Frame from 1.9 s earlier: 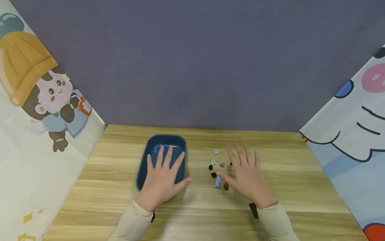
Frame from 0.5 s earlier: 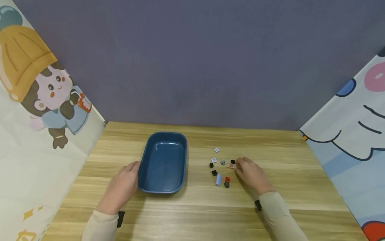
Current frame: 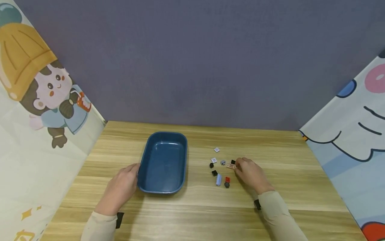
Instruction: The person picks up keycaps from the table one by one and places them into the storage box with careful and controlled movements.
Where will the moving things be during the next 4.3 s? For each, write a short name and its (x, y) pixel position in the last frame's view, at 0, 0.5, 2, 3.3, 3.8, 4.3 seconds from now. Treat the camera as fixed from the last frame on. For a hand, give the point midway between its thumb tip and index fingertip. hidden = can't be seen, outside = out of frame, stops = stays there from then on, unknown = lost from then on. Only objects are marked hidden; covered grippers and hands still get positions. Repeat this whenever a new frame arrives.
pale pink rectangular keycap: (231, 166) (224, 161) (172, 176) stops
black square keycap: (233, 161) (233, 161) (233, 161) (233, 162) (234, 162) (222, 157)
right hand: (238, 170) (229, 164) (189, 162) (238, 165) (238, 165) (225, 160)

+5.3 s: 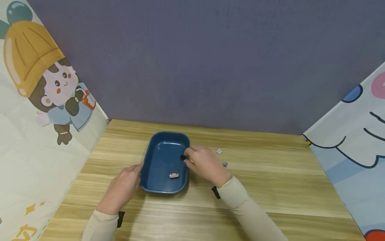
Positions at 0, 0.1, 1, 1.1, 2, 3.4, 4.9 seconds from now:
black square keycap: (183, 157) (181, 159) (158, 165) stops
gray square keycap: (225, 164) (225, 164) (225, 164) (225, 164) (225, 164) (185, 159) (179, 176)
right hand: (186, 159) (185, 159) (223, 160) (228, 161) (229, 167) (187, 161) (223, 179)

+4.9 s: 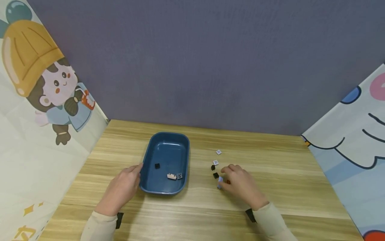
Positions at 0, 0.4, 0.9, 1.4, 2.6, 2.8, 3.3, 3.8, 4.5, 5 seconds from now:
light blue rectangular keycap: (220, 181) (220, 181) (218, 177) (195, 163) (170, 165) stops
black rounded keycap: (213, 167) (213, 167) (213, 167) (213, 167) (213, 167) (213, 167) (213, 167) (212, 163) (184, 158) (178, 175)
right hand: (222, 180) (221, 185) (219, 180) (196, 166) (211, 160) (215, 163) (215, 169) (213, 166) (185, 160) (191, 157)

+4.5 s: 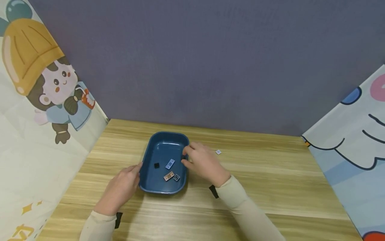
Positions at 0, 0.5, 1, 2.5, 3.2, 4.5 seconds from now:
black rounded keycap: (183, 157) (176, 176) stops
white square keycap: (218, 152) (218, 152) (219, 152) (191, 156) (176, 154) (176, 154)
right hand: (184, 160) (191, 157) (219, 151) (194, 159) (193, 159) (218, 180)

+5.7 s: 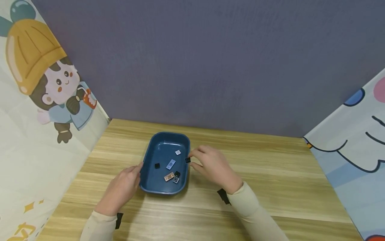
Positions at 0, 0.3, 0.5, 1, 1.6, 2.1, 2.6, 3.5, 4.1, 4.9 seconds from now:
black square keycap: (188, 160) (184, 160) (182, 166) (172, 170) stops
white square keycap: (216, 163) (216, 163) (216, 163) (216, 163) (216, 163) (216, 163) (214, 160) (181, 165) (176, 185) (176, 185)
right hand: (191, 162) (186, 163) (185, 162) (210, 155) (219, 161) (218, 165) (216, 162) (184, 166) (200, 165) (233, 180)

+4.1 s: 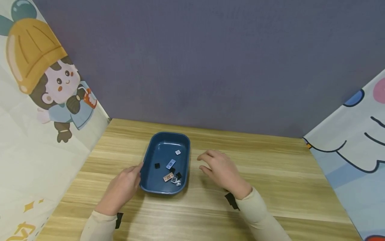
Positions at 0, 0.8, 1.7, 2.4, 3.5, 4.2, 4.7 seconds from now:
red keycap: (229, 183) (229, 183) (229, 184) (219, 172) (180, 179) stops
right hand: (200, 165) (233, 180) (233, 187) (222, 176) (197, 168) (230, 185) (231, 191)

